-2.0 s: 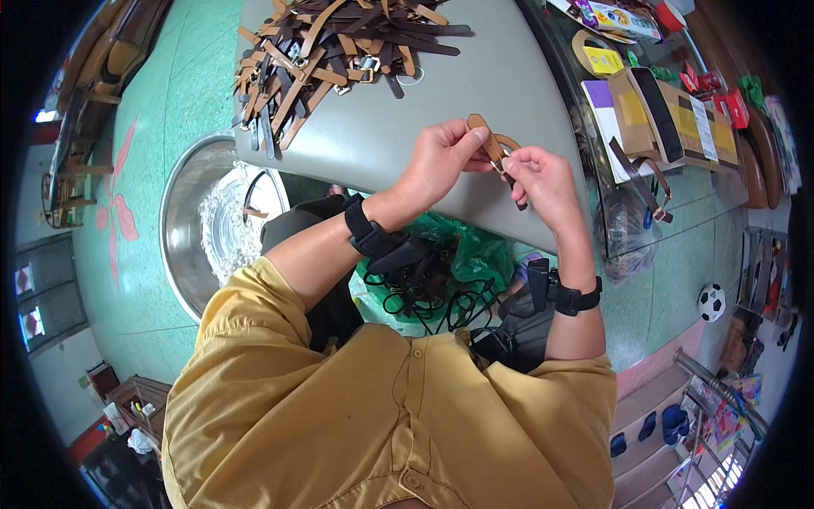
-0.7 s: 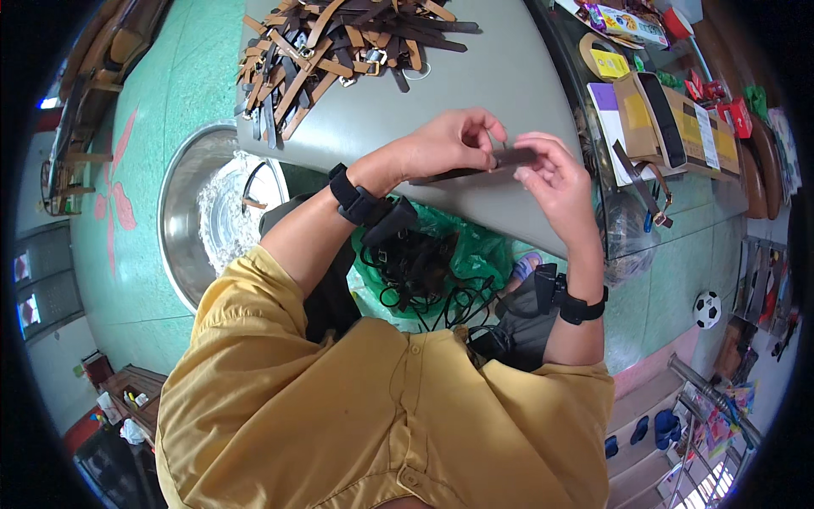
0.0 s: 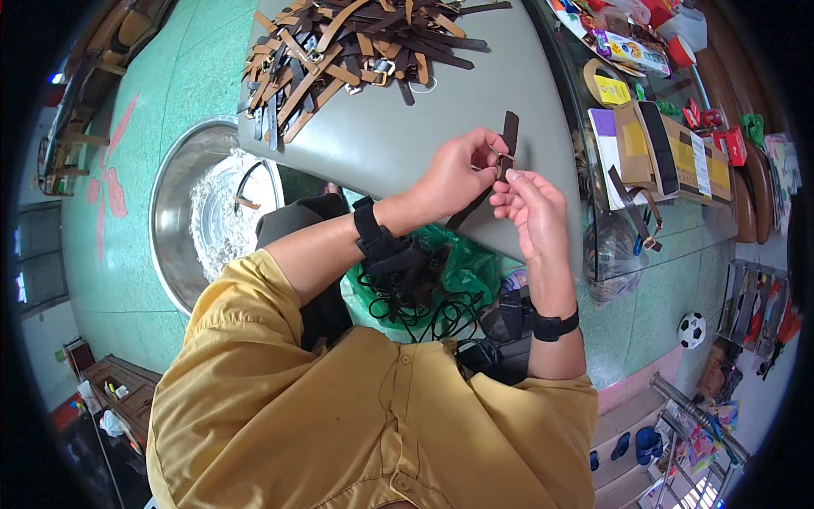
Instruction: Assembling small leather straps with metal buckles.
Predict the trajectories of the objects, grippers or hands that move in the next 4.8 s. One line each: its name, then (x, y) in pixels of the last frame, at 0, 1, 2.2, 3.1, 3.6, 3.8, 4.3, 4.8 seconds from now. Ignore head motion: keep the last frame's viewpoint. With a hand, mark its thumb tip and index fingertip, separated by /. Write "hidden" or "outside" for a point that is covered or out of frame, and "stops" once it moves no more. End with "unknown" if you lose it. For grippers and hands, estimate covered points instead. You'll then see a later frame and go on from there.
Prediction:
brown leather buckled strap assembly: (502, 167) (508, 169) (494, 230) hidden hidden hidden hidden hidden
short brown T-strap with buckle: hidden hidden hidden (387, 71) (455, 174) (450, 171) (489, 160) (548, 151)
long brown T-strap with buckle: hidden hidden hidden hidden hidden hidden (293, 73) (431, 120)
left hand: (496, 175)/(503, 157) (498, 178)/(497, 165) (464, 186)/(462, 200) (405, 93)/(400, 90) (449, 205)/(445, 196) (453, 215)/(453, 203) (310, 85)/(304, 81) (423, 98)/(439, 106)
right hand: (515, 170)/(508, 176) (514, 168)/(520, 161) (566, 199)/(559, 189) (547, 194)/(543, 187) (470, 170)/(458, 178) (459, 174)/(454, 179) (497, 161)/(491, 164) (553, 157)/(546, 157)

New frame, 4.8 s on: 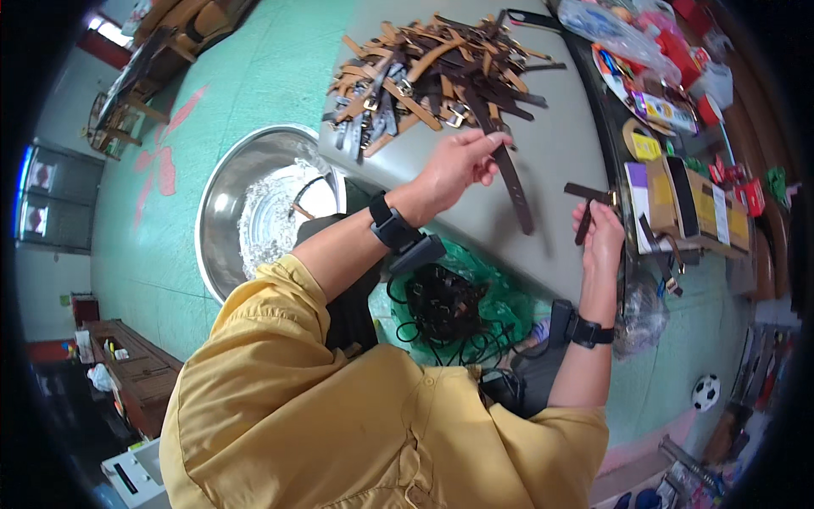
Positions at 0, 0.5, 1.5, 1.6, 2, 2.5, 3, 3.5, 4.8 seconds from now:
short brown T-strap with buckle: (589, 197) (570, 215) (559, 223) (562, 224) (555, 219) (549, 215) (553, 214) (557, 214) (558, 202)
long brown T-strap with buckle: (501, 155) (511, 209) (503, 218) (503, 217) (493, 216) (486, 213) (489, 223) (487, 221) (491, 227)
left hand: (497, 136)/(508, 145) (505, 217)/(504, 213) (502, 209)/(497, 197) (503, 209)/(498, 196) (516, 173)/(502, 165) (528, 179)/(522, 177) (539, 181)/(540, 180) (540, 178)/(542, 187) (551, 194)/(544, 204)
right hand: (593, 203)/(587, 202) (575, 222)/(572, 220) (564, 220)/(575, 223) (569, 219)/(580, 225) (556, 221)/(562, 214) (547, 216)/(549, 213) (554, 209)/(551, 209) (558, 209)/(555, 209) (573, 196)/(571, 195)

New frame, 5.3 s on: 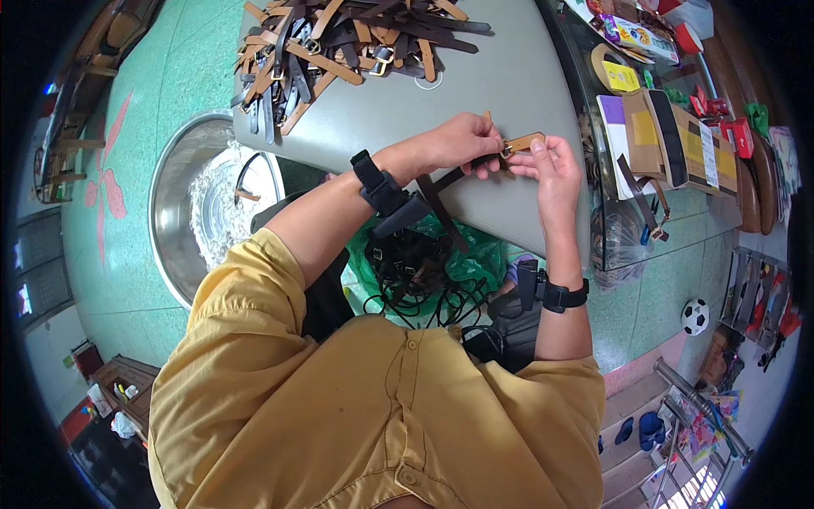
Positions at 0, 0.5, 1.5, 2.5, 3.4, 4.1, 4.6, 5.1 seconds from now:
short brown T-strap with buckle: (516, 146) (504, 177) (511, 159) (517, 160) (507, 181) (518, 167) (520, 174) (527, 170)
long brown T-strap with buckle: (438, 188) (429, 182) (460, 121) (459, 125) (439, 136) (485, 130) (497, 150) (464, 161)
left hand: (504, 142)/(499, 152) (509, 156)/(507, 161) (516, 154)/(512, 156) (509, 154)/(508, 145) (513, 161)/(511, 153) (495, 169)/(502, 159) (496, 160)/(498, 159) (429, 154)/(426, 140)
right hand: (537, 140)/(533, 142) (509, 163)/(516, 160) (524, 144)/(523, 144) (518, 159)/(512, 163) (538, 149)/(542, 150) (517, 177)/(518, 185) (532, 168)/(539, 169) (525, 168)/(522, 167)

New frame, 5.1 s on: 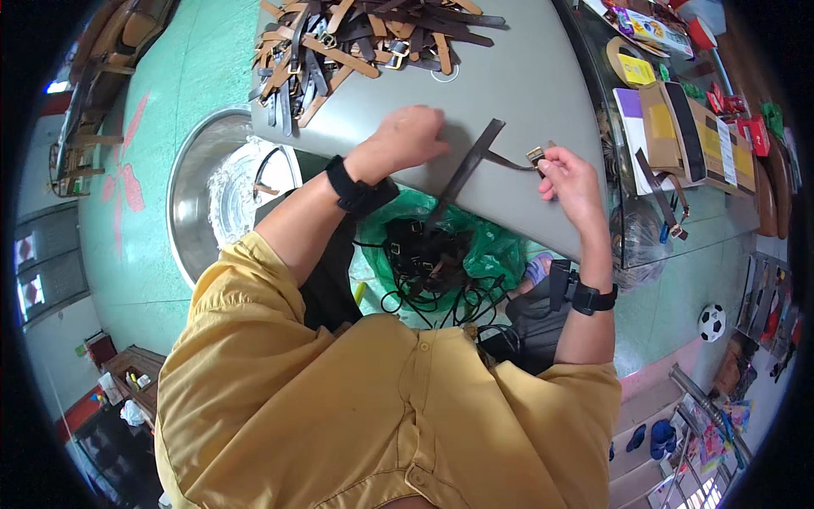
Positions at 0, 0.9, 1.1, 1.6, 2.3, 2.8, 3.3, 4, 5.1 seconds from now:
short brown T-strap with buckle: (542, 162) (534, 150) (531, 156) (524, 172) (527, 178) (518, 177) (521, 174) (513, 166) (518, 178)
long brown T-strap with buckle: (478, 153) (493, 118) (458, 162) (460, 183) (462, 181) (461, 181) (491, 166) (485, 161) (497, 178)
left hand: (442, 146)/(439, 132) (486, 127)/(489, 135) (484, 109)/(495, 121) (506, 148)/(505, 172) (507, 154)/(504, 174) (507, 150)/(506, 171) (509, 148)/(510, 164) (496, 133)/(491, 137) (499, 145)/(498, 151)
right hand: (540, 159)/(536, 158) (538, 152)/(533, 148) (538, 154)/(531, 149) (531, 162)/(518, 160) (536, 160)/(524, 164) (523, 157)/(519, 159) (527, 155)/(521, 158) (514, 153)/(509, 155) (514, 154)/(512, 160)

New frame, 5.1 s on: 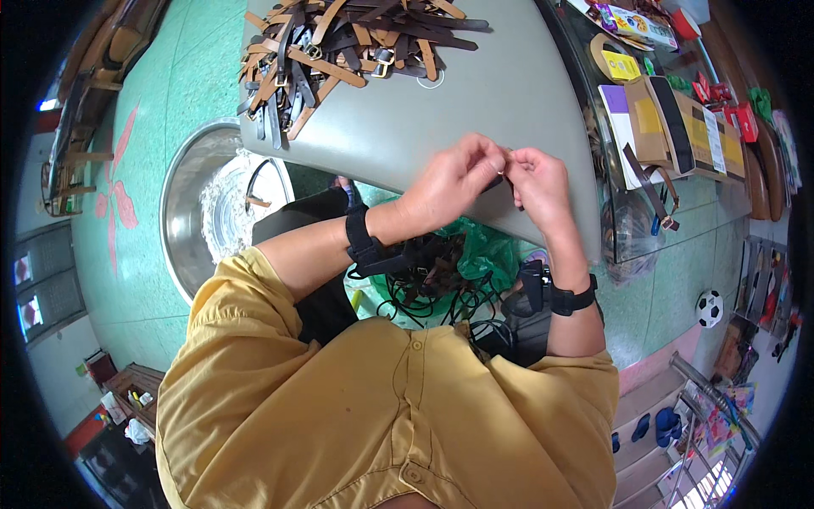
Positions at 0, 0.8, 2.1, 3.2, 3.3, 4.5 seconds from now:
short brown T-strap with buckle: (511, 182) (508, 151) (514, 131) (524, 171) (522, 182) hidden
long brown T-strap with buckle: (491, 183) (468, 192) (495, 121) (472, 202) (481, 148) hidden
left hand: (491, 151)/(490, 156) (489, 170)/(496, 154) (508, 158)/(501, 146) (510, 183)/(510, 168) (508, 200)/(512, 186) (337, 76)/(340, 65)
right hand: (506, 159)/(504, 164) (510, 163)/(511, 150) (519, 146)/(520, 146) (549, 163)/(555, 154) (548, 169)/(550, 159) (517, 208)/(519, 200)

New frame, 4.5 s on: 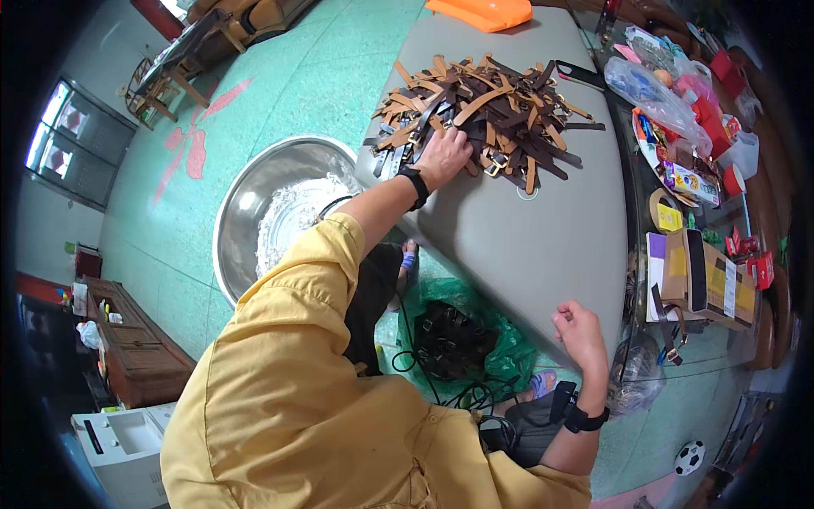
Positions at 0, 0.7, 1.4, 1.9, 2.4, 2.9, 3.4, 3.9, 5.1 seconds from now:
long brown T-strap with buckle: (455, 129) (584, 196) (606, 252) (540, 246) (540, 242) (527, 261) (526, 261) (524, 261) (533, 270)
tan leather strap with buckle: hidden hidden hidden hidden hidden hidden (503, 184) (506, 170) (578, 266)
left hand: (457, 157)/(463, 149) (559, 152)/(569, 159) (542, 226)/(545, 229) (561, 301)/(555, 314) (488, 173)/(491, 164) (506, 189)/(508, 179) (507, 201)/(490, 193) (518, 187)/(515, 181) (535, 261)/(536, 247)
right hand: (557, 315)/(560, 310) (573, 270)/(572, 260) (605, 275)/(612, 265) (555, 257)/(548, 237) (556, 269)/(556, 253) (536, 298)/(534, 286) (533, 297)/(534, 286) (530, 298)/(533, 285) (593, 261)/(591, 262)

